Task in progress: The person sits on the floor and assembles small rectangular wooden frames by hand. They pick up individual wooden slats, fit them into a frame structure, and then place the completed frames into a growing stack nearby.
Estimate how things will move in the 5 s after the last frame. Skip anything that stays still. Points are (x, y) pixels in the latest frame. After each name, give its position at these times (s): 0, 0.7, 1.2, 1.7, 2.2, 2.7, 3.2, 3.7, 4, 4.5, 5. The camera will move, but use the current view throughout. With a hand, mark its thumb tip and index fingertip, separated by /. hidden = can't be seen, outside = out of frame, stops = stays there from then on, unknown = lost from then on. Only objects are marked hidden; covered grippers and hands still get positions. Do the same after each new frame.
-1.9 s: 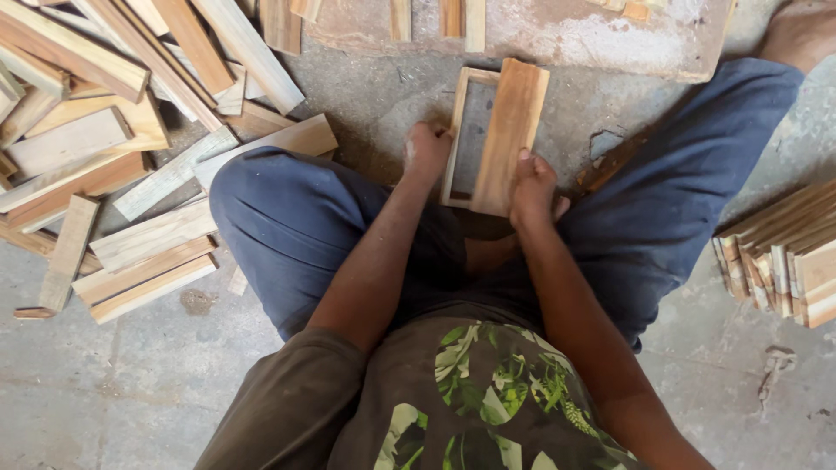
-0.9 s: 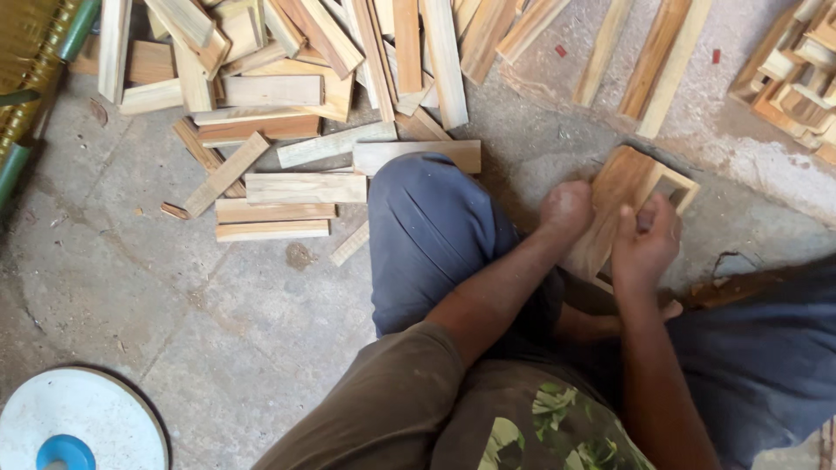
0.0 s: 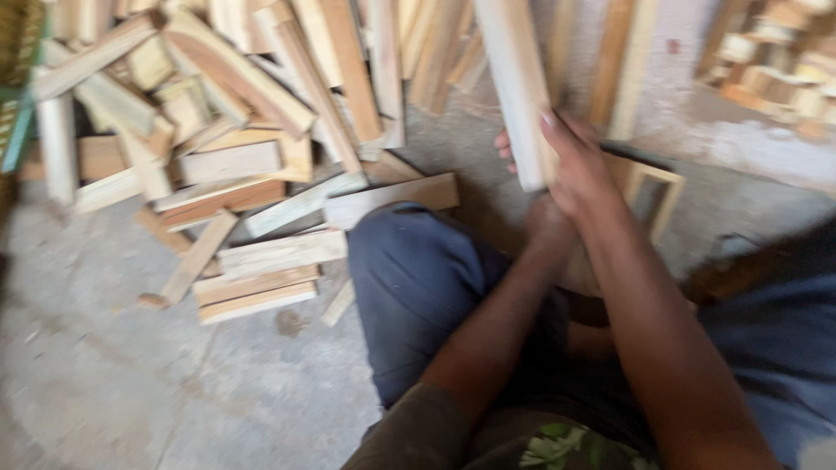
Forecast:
wide brown wooden slat: (611, 189) (610, 236) (609, 237) (582, 258) (585, 225) (594, 230) (594, 230) (594, 230) (601, 231) stops
whitish two-tone wooden slat: (517, 85) (616, 225) (613, 225) (598, 180) (507, 161) stops
narrow tan wooden slat: hidden hidden hidden hidden hidden hidden (473, 78) (704, 239) (653, 253) (641, 245) (647, 244)
left hand: (581, 202)/(575, 199) (579, 226)/(565, 218) (578, 227)/(565, 222) (574, 224)/(562, 219) (572, 213)/(562, 206) (423, 57)/(420, 60) (473, 115)/(462, 114) (628, 291)/(632, 267) (590, 229)/(574, 216) (585, 234)/(573, 230) (586, 233)/(570, 230)
right hand: (542, 117)/(517, 118) (635, 259)/(629, 253) (638, 256)/(632, 255) (633, 221)/(633, 208) (615, 237)/(620, 212) (646, 292)/(652, 270) (653, 307)/(651, 285) (664, 258)/(682, 243) (655, 258)/(652, 253) (649, 249)/(650, 245) (649, 250)/(655, 249)

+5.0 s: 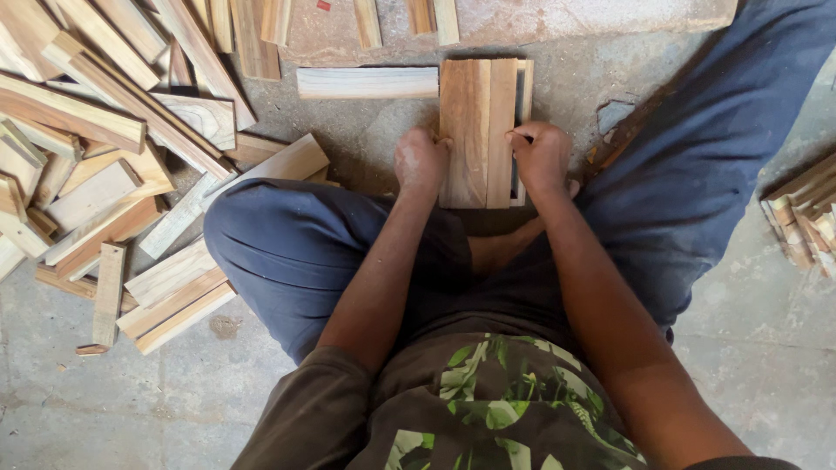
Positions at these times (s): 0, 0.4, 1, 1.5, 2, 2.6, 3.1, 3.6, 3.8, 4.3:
wide brown wooden slat: (464, 133) (465, 137) (448, 157) (443, 157) (443, 157) (443, 157) (443, 157) (443, 157) (443, 157) (452, 142)
narrow tan wooden slat: (502, 133) (502, 137) (486, 147) stops
narrow pale wooden slat: hidden hidden hidden hidden hidden hidden (119, 66) (193, 40) (420, 99) (532, 134)
long thin pinkish wooden slat: (149, 116) (149, 116) (149, 116) (158, 142) (107, 94) (104, 170) (118, 173) (135, 177) stops
yellowish wooden slat: (131, 93) (131, 93) (130, 116) (130, 129) (211, 103) (217, 108) stops
left hand: (449, 144)/(435, 146) (446, 146)/(432, 146) (429, 147)/(413, 144) (227, 186)/(210, 190) (155, 135)/(166, 138) (160, 221)/(147, 223) (155, 120)/(134, 114) (214, 113)/(231, 112) (395, 192)/(403, 188) (446, 151)/(427, 148)
right hand: (508, 138)/(514, 136) (510, 138)/(512, 138) (503, 153)/(506, 152) (510, 209)/(515, 189) (528, 191)/(535, 175) (517, 204)/(523, 189) (517, 213)/(523, 197) (493, 203)/(495, 181) (475, 184)/(474, 159) (537, 148)/(534, 138)

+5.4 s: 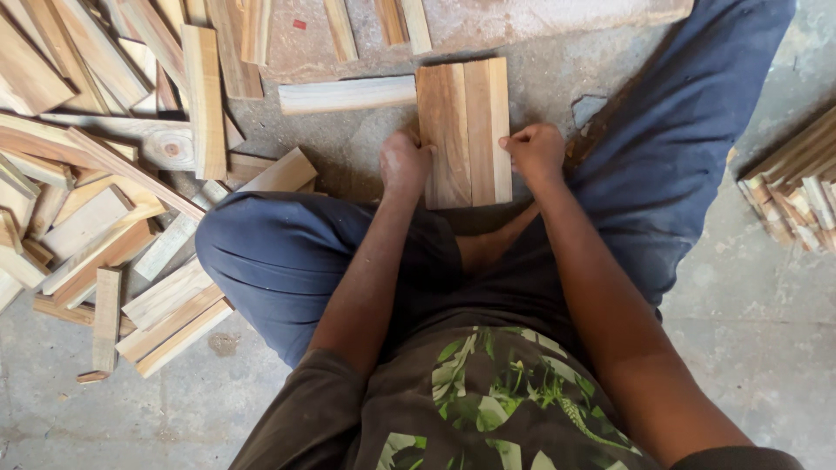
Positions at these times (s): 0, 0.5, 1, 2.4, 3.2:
wide brown wooden slat: (444, 136) (443, 139) (443, 138) (450, 152) (437, 143)
narrow tan wooden slat: (479, 133) (479, 135) (478, 135) (484, 148) (583, 29)
right hand: (502, 143)/(510, 146) (501, 142)/(507, 138) (500, 144)/(509, 152) outside (587, 47)/outside

